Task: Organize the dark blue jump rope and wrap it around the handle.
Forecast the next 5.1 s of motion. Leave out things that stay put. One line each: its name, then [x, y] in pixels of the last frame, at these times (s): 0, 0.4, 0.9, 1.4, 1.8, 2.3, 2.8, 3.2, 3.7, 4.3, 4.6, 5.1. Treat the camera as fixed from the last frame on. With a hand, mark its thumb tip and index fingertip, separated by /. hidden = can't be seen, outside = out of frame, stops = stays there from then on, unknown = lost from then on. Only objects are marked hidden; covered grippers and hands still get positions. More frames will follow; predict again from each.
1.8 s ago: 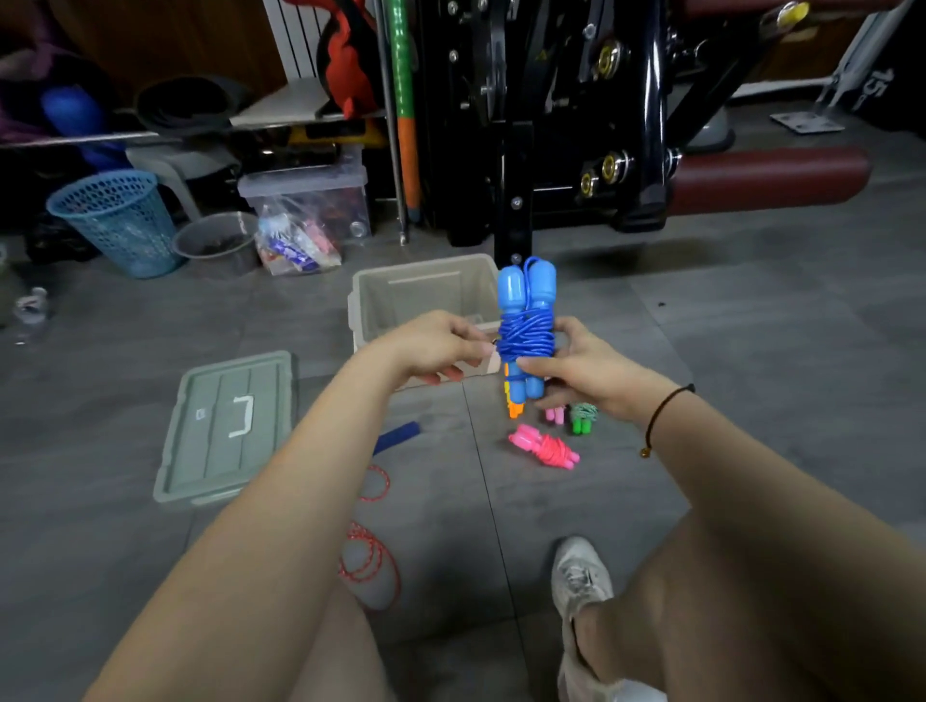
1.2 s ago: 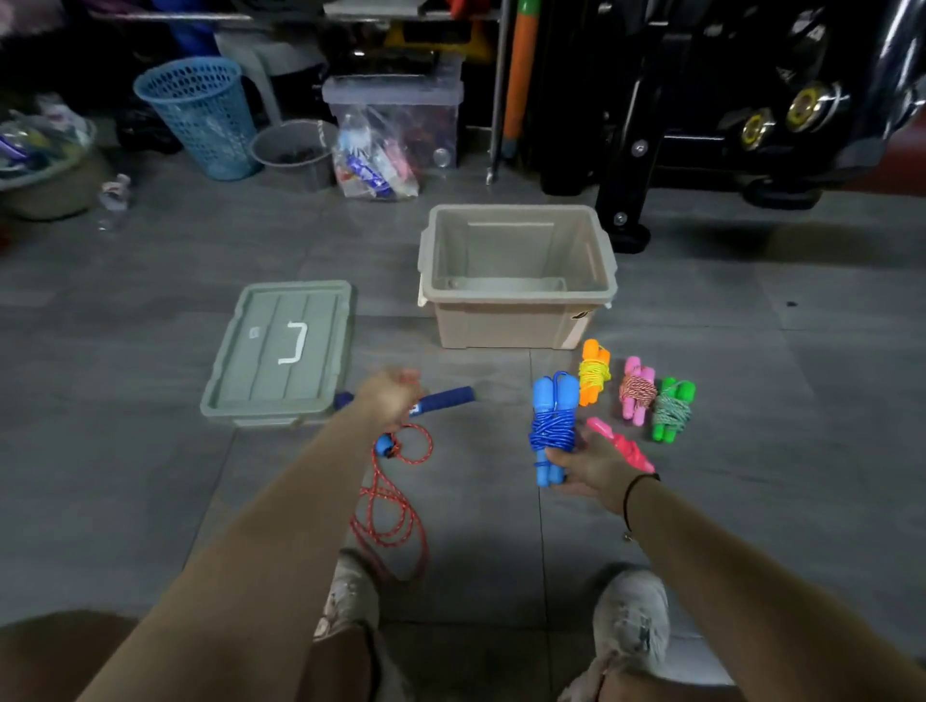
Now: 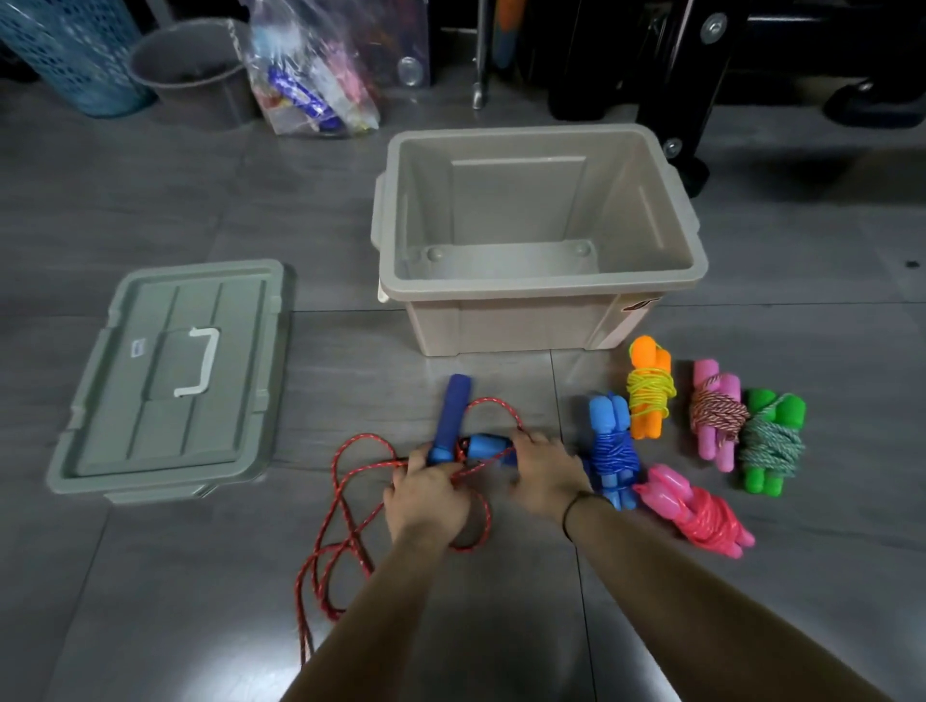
dark blue jump rope with red cord: [460, 449] [431, 463] hidden hidden hidden hidden hidden hidden hidden hidden hidden hidden
left hand: [456, 483]/[460, 455] [409, 470]/[397, 424] [318, 432]/[278, 398] unknown
right hand: [515, 473]/[508, 429] [527, 513]/[539, 498] [815, 315]/[728, 433] unknown

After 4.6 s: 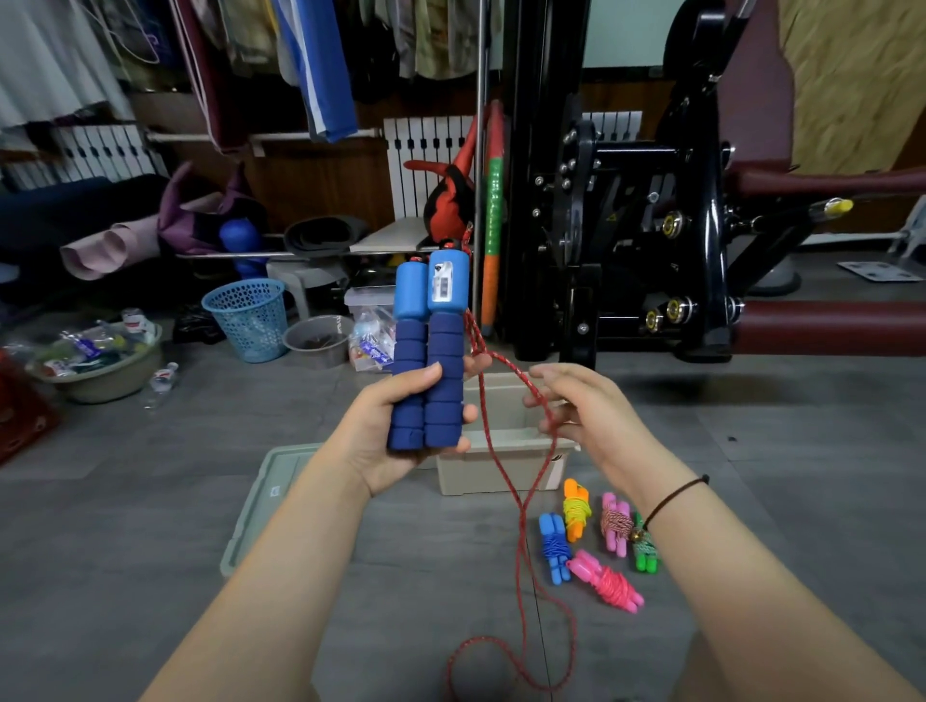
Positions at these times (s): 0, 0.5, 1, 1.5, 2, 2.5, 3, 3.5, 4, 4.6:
dark blue jump rope with red cord: [430, 355] [464, 409] [474, 434] [484, 462] [489, 473] [492, 494] [485, 483] [473, 493] [461, 502] [438, 461]
left hand: [453, 373]/[479, 364] [470, 426]/[493, 397] [406, 456]/[406, 434] [463, 376]/[457, 385] [478, 416]/[483, 401] [461, 392]/[477, 404] [409, 389]/[421, 364] [466, 419]/[466, 425] [400, 357]/[414, 360] [348, 333]/[341, 346]
right hand: [543, 376]/[525, 370] [503, 387]/[506, 366] [520, 368]/[494, 379] [488, 383]/[463, 379] [500, 414]/[482, 379] [501, 419]/[483, 412] [473, 415]/[465, 411] [471, 412]/[464, 401] [467, 448]/[456, 446] [458, 430]/[447, 428]

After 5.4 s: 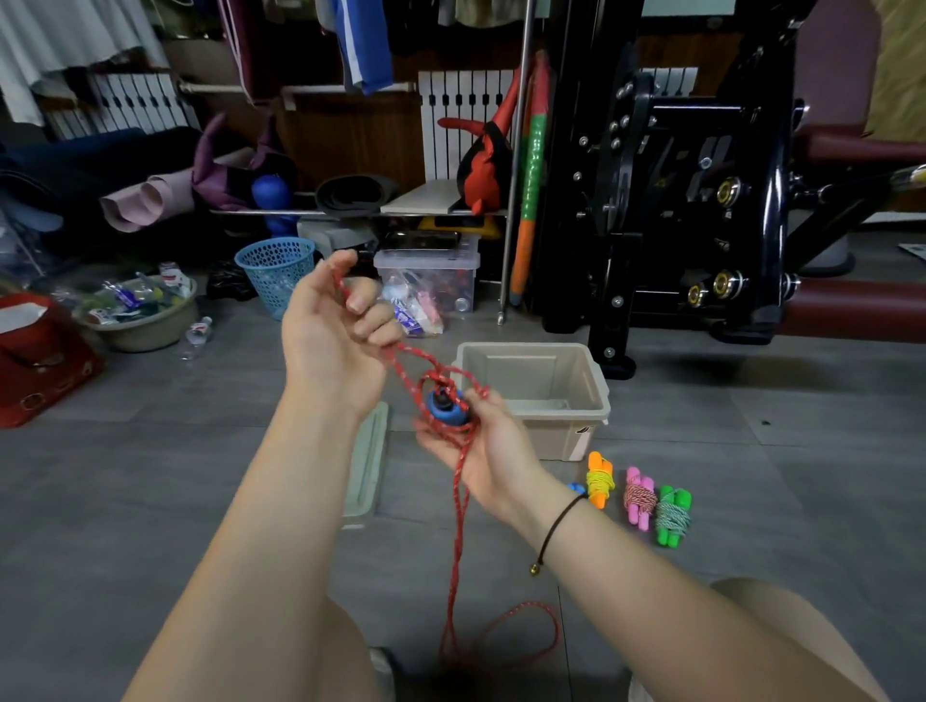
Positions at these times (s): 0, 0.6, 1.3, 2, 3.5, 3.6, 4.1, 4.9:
dark blue jump rope with red cord: [447, 408] [503, 404] [439, 355] [506, 440] [487, 431] [491, 432] [537, 371] [553, 416]
left hand: [350, 267]/[358, 263] [504, 411]/[499, 362] [358, 305]/[353, 292] [506, 344]/[526, 370] [475, 332]/[473, 328] [481, 331]/[477, 331] [546, 387]/[543, 390] [554, 478]/[554, 469]
right hand: [458, 393]/[447, 388] [511, 374]/[497, 376] [529, 411]/[526, 429] [614, 301]/[587, 323] [464, 442]/[460, 431] [465, 443]/[463, 433] [512, 372]/[507, 366] [570, 332]/[547, 335]

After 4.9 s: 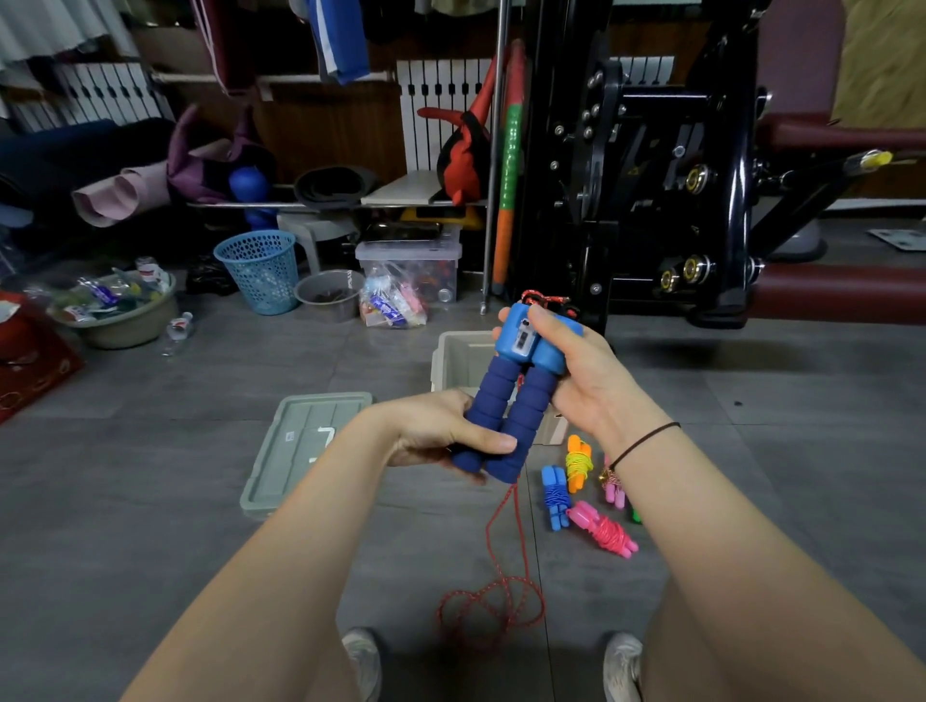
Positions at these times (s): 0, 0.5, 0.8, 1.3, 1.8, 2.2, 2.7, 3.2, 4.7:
dark blue jump rope with red cord: [515, 392] [515, 380] [503, 359] [451, 404] [518, 460] [455, 343] [490, 431] [527, 403] [497, 397]
left hand: [516, 450]/[518, 443] [530, 416]/[542, 411] [522, 395]/[537, 390] [455, 445]/[424, 437] [475, 483]/[478, 456] [468, 380]/[455, 379] [459, 454]/[452, 425] [508, 434]/[499, 405] [472, 442]/[476, 403]
right hand: [528, 311]/[509, 315] [571, 271]/[524, 309] [542, 322]/[540, 299] [465, 415]/[492, 429] [493, 399]/[537, 417] [503, 367]/[496, 396] [482, 391]/[499, 406] [538, 374]/[546, 391] [526, 373]/[529, 388]

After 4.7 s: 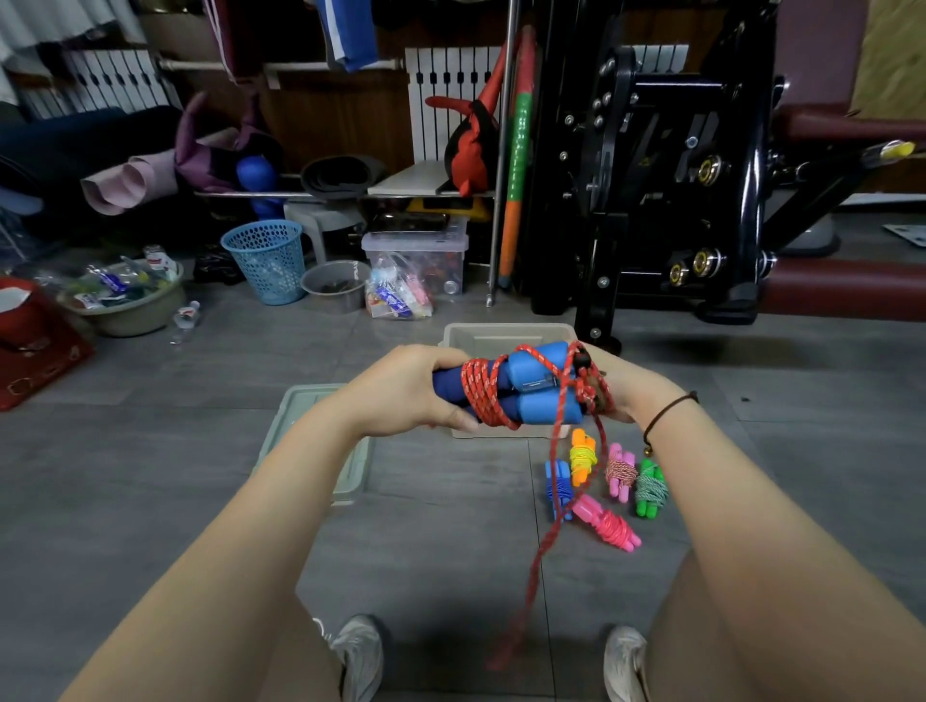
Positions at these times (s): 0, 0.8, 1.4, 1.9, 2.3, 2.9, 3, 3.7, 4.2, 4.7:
dark blue jump rope with red cord: [502, 388] [401, 289] [482, 409] [528, 398] [476, 292] [486, 436] [499, 442] [481, 297] [414, 304] [475, 357]
left hand: [476, 432]/[481, 393] [399, 323]/[358, 305] [449, 410]/[467, 372] [483, 415]/[490, 368] [451, 316]/[427, 301] [463, 423]/[484, 389] [467, 428]/[490, 393] [447, 306]/[435, 286] [394, 308]/[379, 283] [444, 359]/[450, 325]
right hand: [532, 364]/[534, 380] [464, 385]/[471, 388] [491, 355]/[501, 361] [519, 387]/[538, 385] [471, 372]/[478, 389] [513, 350]/[537, 353] [523, 346]/[544, 355] [497, 363]/[488, 373] [475, 355]/[477, 381] [544, 310]/[546, 335]

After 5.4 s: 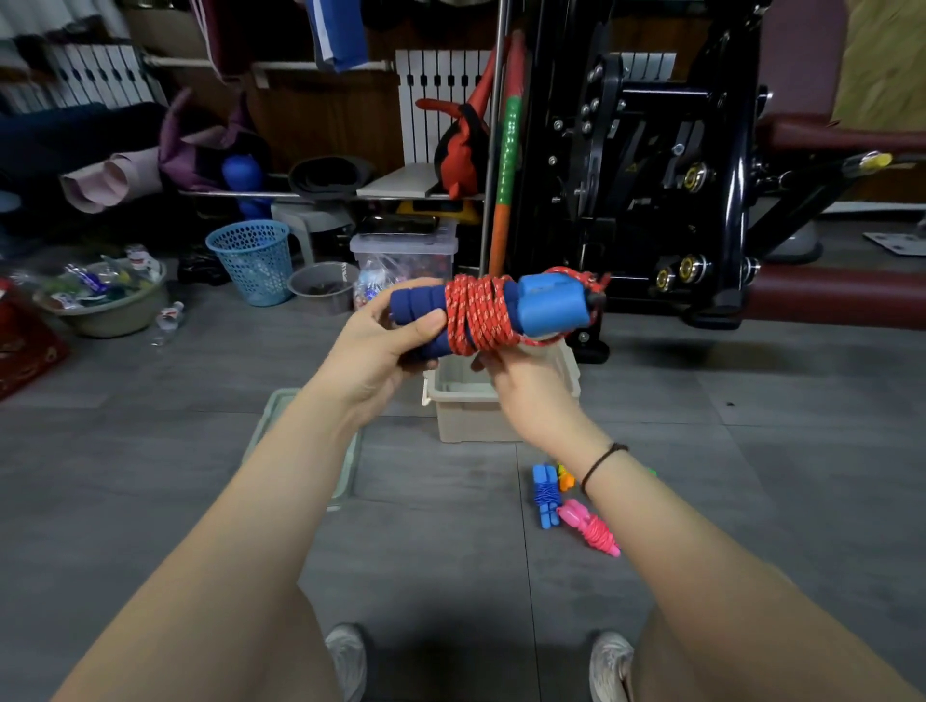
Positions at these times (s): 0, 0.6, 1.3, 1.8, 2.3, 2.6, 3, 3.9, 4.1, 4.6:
dark blue jump rope with red cord: [485, 313] [433, 357] [491, 398] [474, 388] [462, 395] [486, 390] [515, 400] [498, 406] [513, 395] [517, 375]
left hand: [451, 321]/[440, 290] [419, 330]/[387, 306] [491, 330]/[487, 311] [467, 294]/[475, 288] [458, 295]/[466, 295] [487, 275]/[505, 312] [548, 344]/[557, 340] [528, 357]/[519, 360] [544, 336]/[525, 366] [531, 353]/[523, 346]
right hand: [493, 353]/[480, 354] [421, 384]/[437, 373] [494, 309]/[484, 315] [484, 285]/[482, 280] [486, 300]/[496, 257] [523, 303]/[530, 252] [565, 304]/[560, 252] [495, 314]/[493, 324] [520, 298]/[524, 329] [543, 294]/[545, 312]

